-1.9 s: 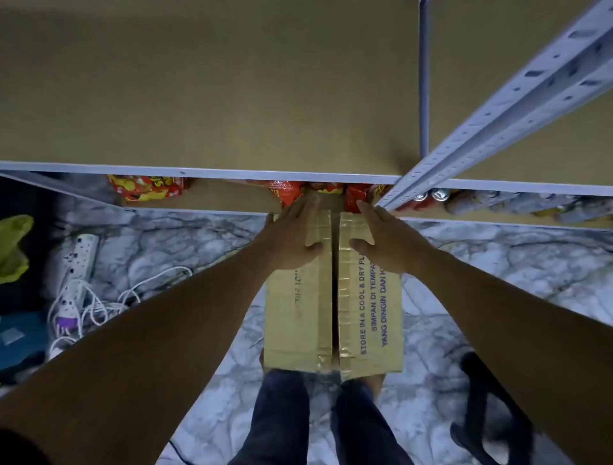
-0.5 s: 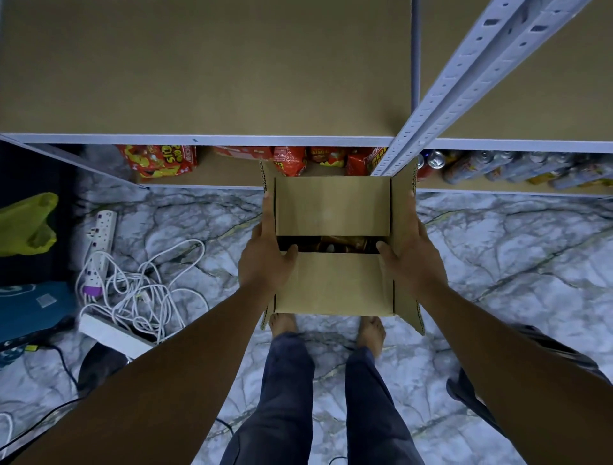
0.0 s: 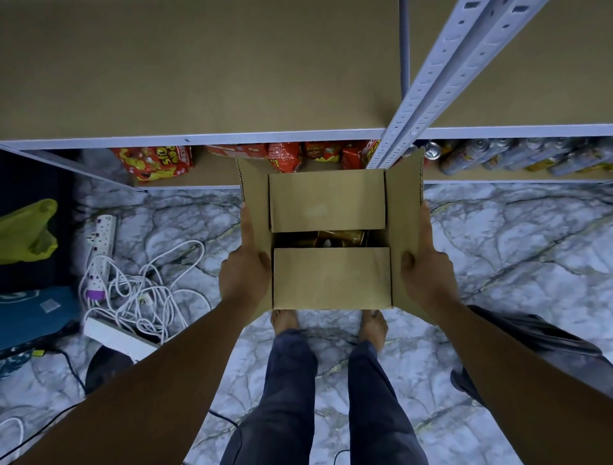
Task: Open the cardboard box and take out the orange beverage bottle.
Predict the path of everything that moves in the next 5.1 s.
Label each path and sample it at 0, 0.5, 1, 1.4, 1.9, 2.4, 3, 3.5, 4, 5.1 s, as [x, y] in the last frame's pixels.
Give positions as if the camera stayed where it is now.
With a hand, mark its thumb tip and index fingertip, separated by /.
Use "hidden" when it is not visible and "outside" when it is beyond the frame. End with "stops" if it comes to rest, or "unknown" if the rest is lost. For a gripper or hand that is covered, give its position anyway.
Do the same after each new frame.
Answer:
cardboard box of bottles: [330, 241] [332, 241] [332, 244] [369, 265] [534, 295] outside outside [604, 280] [576, 280] [573, 266]
left hand: [257, 254]/[235, 207] [250, 252]/[226, 207] [248, 248]/[223, 202] [281, 243]/[271, 189] [450, 231]/[494, 170] outside [610, 223]/outside [576, 218]/outside [555, 232]/[570, 199] [565, 223]/[577, 214]
right hand: [413, 255]/[431, 205] [417, 252]/[434, 198] [418, 246]/[444, 193] [459, 284]/[503, 233] [605, 355]/outside outside outside [602, 344]/outside [597, 348]/outside [592, 322]/outside

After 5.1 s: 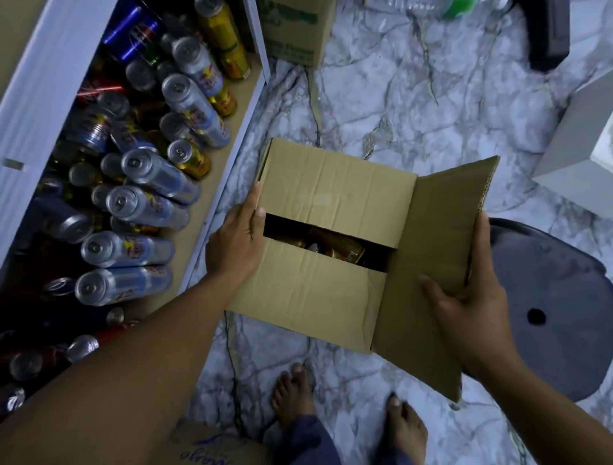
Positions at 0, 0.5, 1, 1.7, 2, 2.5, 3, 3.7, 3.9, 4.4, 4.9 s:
cardboard box of bottles: [324, 245] [274, 231] [260, 226] [258, 230] [255, 232] [261, 229] [261, 233] [268, 231] [266, 230] [270, 225] [272, 222]
left hand: [262, 210]/[257, 183] [206, 196]/[201, 169] [192, 193]/[185, 167] [190, 195]/[180, 167] [190, 193]/[182, 165] [197, 248]/[145, 240] [229, 266]/[160, 276] [208, 215]/[127, 237] [200, 217]/[135, 224] [190, 220]/[140, 235] [174, 241]/[124, 224]
right hand: [421, 276]/[483, 211] [365, 255]/[418, 194] [356, 252]/[418, 200] [312, 242]/[339, 193] [305, 246]/[338, 201] [308, 254]/[337, 200] [290, 217]/[300, 163] [239, 212]/[197, 132] [239, 206]/[196, 122] [248, 188]/[181, 129] [226, 172]/[156, 113]

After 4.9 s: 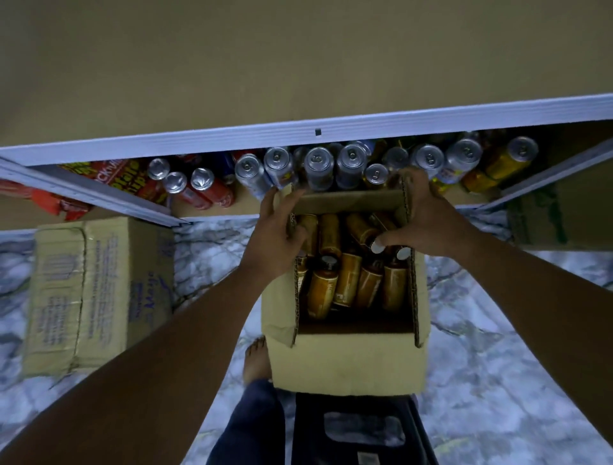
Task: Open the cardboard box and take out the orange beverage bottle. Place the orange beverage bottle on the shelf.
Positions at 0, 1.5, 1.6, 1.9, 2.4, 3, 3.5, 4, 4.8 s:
orange Oatside bottle: [301, 276] [301, 276] [301, 276] [301, 276] [301, 276] [297, 269] [297, 228] hidden hidden
orange Oatside bottle: [322, 290] [322, 290] [322, 290] [322, 290] [322, 290] [320, 281] [375, 244] hidden hidden
left hand: [305, 224]/[304, 185] [289, 281]/[256, 252] [290, 279]/[256, 250] [291, 279]/[255, 251] [309, 234]/[297, 202] [302, 279]/[298, 242] [320, 239]/[288, 181] unknown
right hand: [375, 240]/[399, 165] [393, 277]/[427, 242] [393, 272]/[427, 237] [393, 267]/[425, 231] [327, 236]/[340, 214] [312, 284]/[322, 248] [360, 249]/[375, 184] unknown

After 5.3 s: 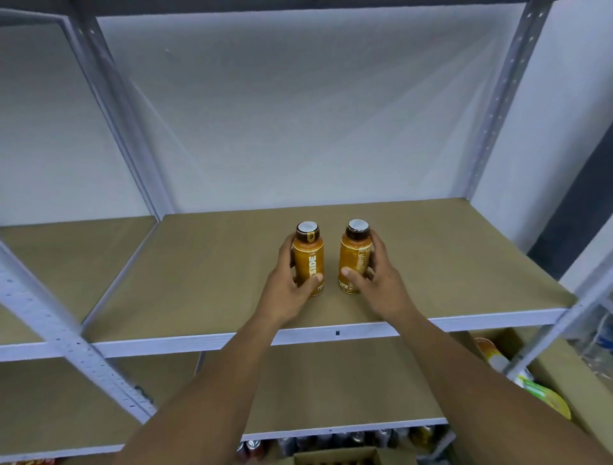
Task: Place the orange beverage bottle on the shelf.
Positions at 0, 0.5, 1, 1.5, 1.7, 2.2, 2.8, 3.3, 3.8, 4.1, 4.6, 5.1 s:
right hand: [343, 269]/[365, 227] [343, 274]/[369, 231] [345, 278]/[366, 236] [342, 276]/[369, 238] [344, 276]/[370, 235] [342, 276]/[368, 238] [342, 279]/[365, 239] [345, 279]/[369, 233] [342, 279]/[365, 234] [342, 278]/[372, 233] [340, 278]/[365, 235] [348, 283]/[366, 239]

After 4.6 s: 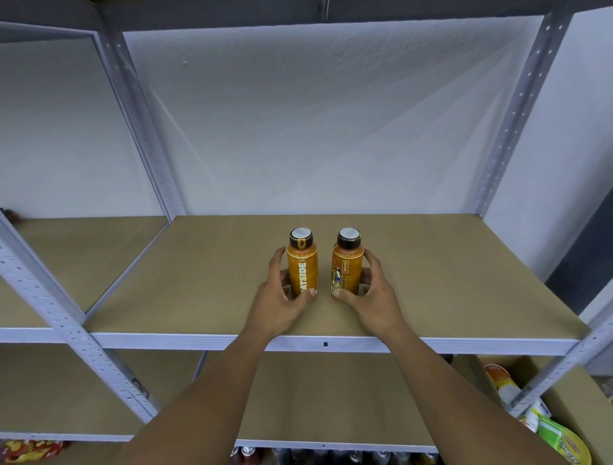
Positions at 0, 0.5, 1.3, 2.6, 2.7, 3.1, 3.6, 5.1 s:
orange Oatside bottle: [303, 263] [303, 263] [302, 263] [308, 264] [307, 265] [308, 264] [307, 266] [194, 220]
orange Oatside bottle: [347, 264] [346, 265] [346, 265] [339, 264] [339, 265] [339, 264] [338, 266] [217, 219]
left hand: [317, 289]/[283, 246] [317, 291]/[283, 247] [318, 290]/[283, 247] [320, 292]/[287, 246] [321, 291]/[287, 246] [321, 291]/[287, 245] [318, 272]/[296, 220] [198, 223]/[184, 189]
right hand: [332, 288]/[361, 247] [341, 294]/[363, 251] [341, 294]/[360, 251] [332, 290]/[358, 251] [332, 290]/[357, 251] [331, 290]/[356, 252] [331, 273]/[354, 225] [209, 223]/[221, 189]

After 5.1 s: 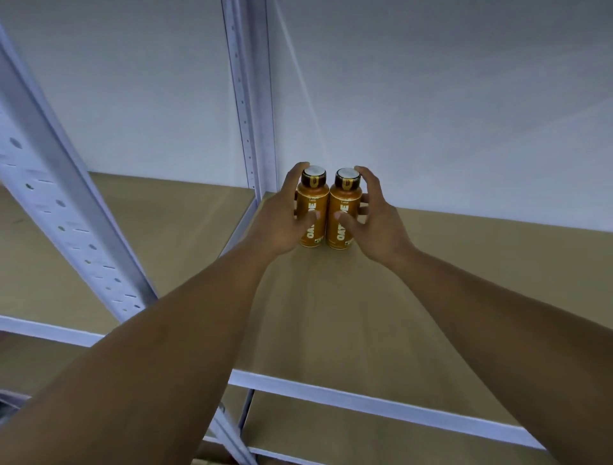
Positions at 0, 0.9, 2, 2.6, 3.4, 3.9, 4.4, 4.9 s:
orange Oatside bottle: [312, 206] [306, 179] [306, 179] [306, 179] hidden hidden hidden hidden
orange Oatside bottle: [343, 208] [334, 180] [333, 180] [333, 180] hidden hidden hidden hidden
left hand: [319, 211]/[306, 161] [310, 183]/[299, 139] [352, 285]/[337, 274] outside/[463, 432] outside outside outside outside
right hand: [336, 213]/[358, 167] [328, 183]/[348, 144] [371, 271]/[377, 258] outside/[515, 463] outside outside outside outside

